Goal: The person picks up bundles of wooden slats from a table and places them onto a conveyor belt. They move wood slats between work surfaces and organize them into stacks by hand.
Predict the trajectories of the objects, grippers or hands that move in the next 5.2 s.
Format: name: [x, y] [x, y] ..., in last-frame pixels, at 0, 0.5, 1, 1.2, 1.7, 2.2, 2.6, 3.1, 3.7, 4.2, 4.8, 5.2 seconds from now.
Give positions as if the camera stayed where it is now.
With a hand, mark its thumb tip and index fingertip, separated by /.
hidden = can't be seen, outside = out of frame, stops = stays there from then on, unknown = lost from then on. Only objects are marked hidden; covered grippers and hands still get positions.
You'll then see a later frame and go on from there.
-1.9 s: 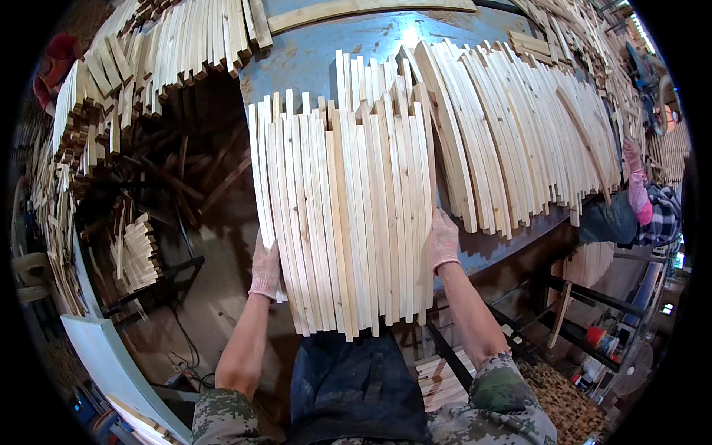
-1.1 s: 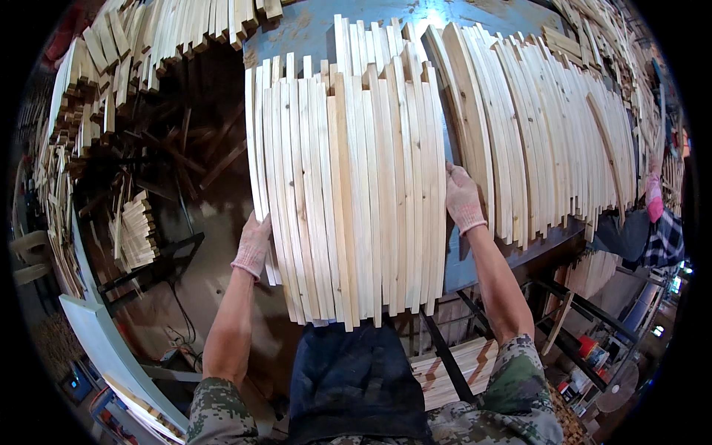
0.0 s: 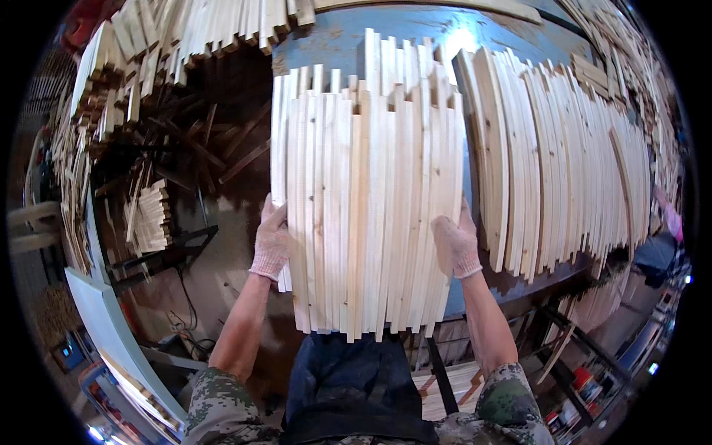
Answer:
large bundle of wooden slats: [365, 206] [373, 199] [373, 203] [370, 206] [353, 291] [357, 301] [360, 305] [337, 295] [151, 364] [121, 375] [102, 339] [101, 340]
left hand: [294, 218]/[295, 197] [295, 229]/[292, 195] [291, 197]/[286, 183] [288, 197]/[296, 192] [287, 279]/[298, 276] [287, 290]/[299, 288] [292, 301]/[302, 295] [261, 322]/[272, 308] [163, 373]/[164, 355] [144, 380]/[146, 368] [126, 361]/[134, 356] [124, 355]/[129, 352]
right hand: [441, 217]/[451, 190] [455, 216]/[463, 191] [477, 195]/[469, 176] [473, 201]/[460, 181] [426, 322]/[433, 304] [433, 320]/[423, 305] [441, 320]/[430, 303] [435, 316]/[420, 297] [199, 266]/[203, 251] [99, 278]/[103, 282] [82, 283]/[86, 286] [78, 282]/[84, 290]

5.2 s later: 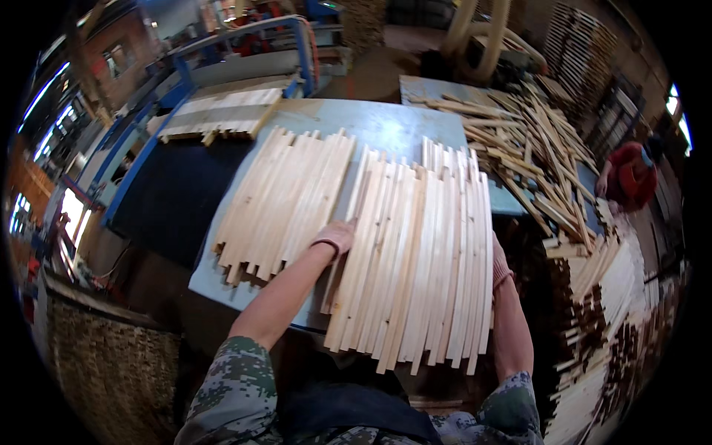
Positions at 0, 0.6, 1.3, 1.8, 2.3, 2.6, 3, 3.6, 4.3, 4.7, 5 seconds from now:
large bundle of wooden slats: [414, 258] [416, 252] [398, 252] [394, 232] stops
left hand: [353, 226]/[349, 222] [354, 242]/[347, 233] [247, 216]/[231, 207] [239, 214]/[223, 204] [223, 231]/[218, 215] [173, 284]/[174, 277] [187, 342]/[193, 344] [159, 325]/[159, 325] [154, 271]/[154, 273] [166, 283]/[166, 283] [160, 288]/[160, 285]
right hand: [482, 226]/[469, 229] [492, 231]/[473, 231] [474, 227]/[459, 226] [465, 239]/[468, 236] [478, 205]/[479, 197] [233, 232]/[240, 221] [152, 294]/[160, 296] [118, 255]/[126, 258] [139, 238]/[149, 239] [229, 271]/[244, 276] [262, 284]/[272, 291]

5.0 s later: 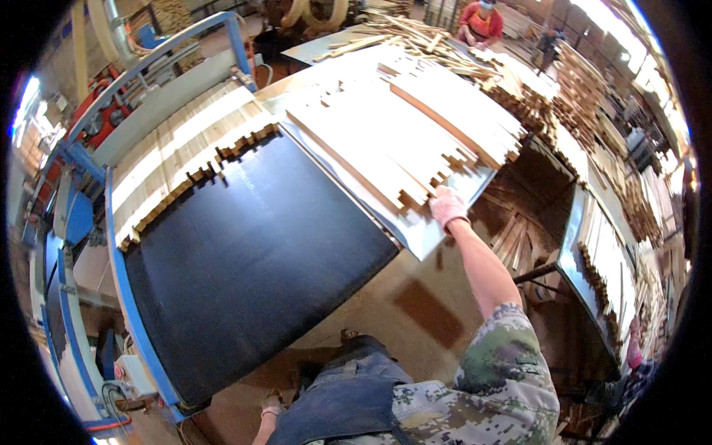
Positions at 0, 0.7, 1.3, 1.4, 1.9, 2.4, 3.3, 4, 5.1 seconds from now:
single pale wooden slat: [406, 172] [250, 100] [55, 351] [55, 361] [44, 340] [36, 301] [39, 238] [43, 230] [55, 201]
left hand: [289, 399]/[283, 399] [269, 416]/[268, 409] [130, 404]/[133, 395] [98, 399]/[101, 386] [66, 351]/[67, 347] [48, 309]/[50, 307] [45, 246]/[48, 247] [47, 238]/[49, 240] [57, 210]/[56, 211]
right hand: [436, 199]/[442, 198] [291, 259]/[297, 255] [75, 371]/[80, 370] [78, 382]/[82, 381] [98, 354]/[107, 358] [97, 321]/[104, 326] [81, 260]/[87, 265] [80, 264]/[85, 272] [80, 261]/[85, 270]

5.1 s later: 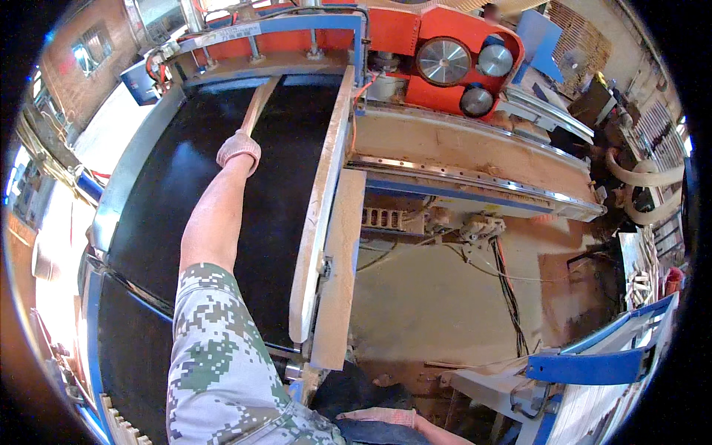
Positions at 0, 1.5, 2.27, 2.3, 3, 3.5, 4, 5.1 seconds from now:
single pale wooden slat: [251, 113] [512, 253] [448, 344] [450, 346] outside hidden hidden hidden
single wooden slat with a knot: [267, 95] [313, 132] [297, 151] [297, 159] outside hidden hidden hidden
left hand: [249, 142]/[240, 139] [354, 212]/[347, 205] [297, 186]/[294, 194] [292, 189]/[288, 198] outside unknown
right hand: [355, 423]/[336, 415] [462, 312]/[460, 299] [430, 400]/[437, 395] [431, 400]/[437, 395] outside outside unknown

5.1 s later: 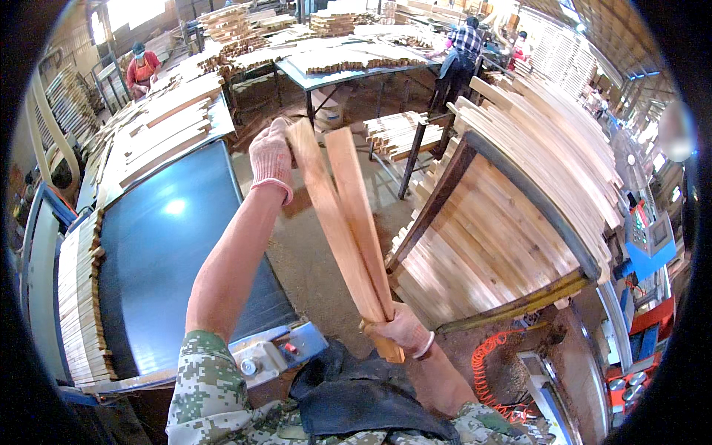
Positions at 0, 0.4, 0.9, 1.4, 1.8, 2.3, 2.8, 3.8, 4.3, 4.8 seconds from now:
single pale wooden slat: [362, 228] [381, 212] [373, 189] [331, 151] [255, 134] [202, 122] [180, 115] [186, 113] [183, 119] [176, 137]
single wooden slat with a knot: [337, 236] [370, 211] [370, 180] [321, 139] [246, 123] [200, 109] [180, 110] [185, 109] [182, 114] [174, 134]
left hand: [280, 119]/[294, 132] [312, 163]/[310, 162] [361, 162]/[362, 167] [325, 132]/[324, 136] [249, 121]/[248, 126] [190, 144]/[184, 158] [191, 151]/[185, 162] [186, 148]/[177, 161] [182, 158]/[170, 171] [182, 156]/[171, 171]
right hand: [364, 331]/[362, 315] [391, 290]/[388, 282] [387, 228]/[380, 238] [340, 179]/[342, 177] [290, 154]/[288, 141] [235, 118]/[235, 116] [198, 109]/[197, 102] [203, 113]/[203, 110] [204, 117]/[204, 115] [184, 134]/[182, 136]

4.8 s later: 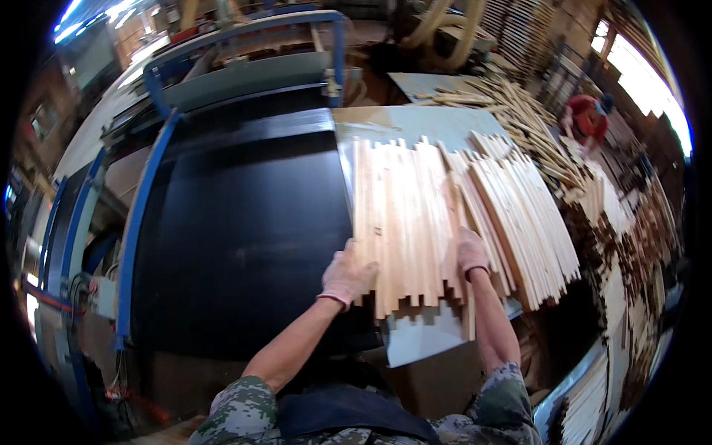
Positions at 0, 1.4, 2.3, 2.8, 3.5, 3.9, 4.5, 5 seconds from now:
large bundle of wooden slats: [523, 222] [523, 222] [523, 222] [521, 224] [511, 226] [514, 227] [431, 219] [321, 260]
small bundle of wooden slats: [406, 222] [166, 255] [168, 249] stops
single pale wooden slat: [458, 228] [213, 260] hidden hidden hidden hidden hidden hidden
single wooden slat with a knot: [453, 228] [207, 262] hidden hidden hidden hidden hidden hidden
left hand: [375, 264]/[358, 243] [156, 329]/[147, 316] [358, 299]/[361, 282] [508, 250]/[484, 236] [518, 244]/[483, 225] [516, 242]/[483, 220] [418, 254]/[373, 226] [285, 275]/[257, 259]
right hand: [464, 242]/[462, 238] [200, 234]/[212, 236] [427, 265]/[424, 247] [553, 210]/[562, 202] [545, 210]/[551, 222] [546, 210]/[552, 223] [475, 190]/[489, 201] [370, 241]/[391, 243]

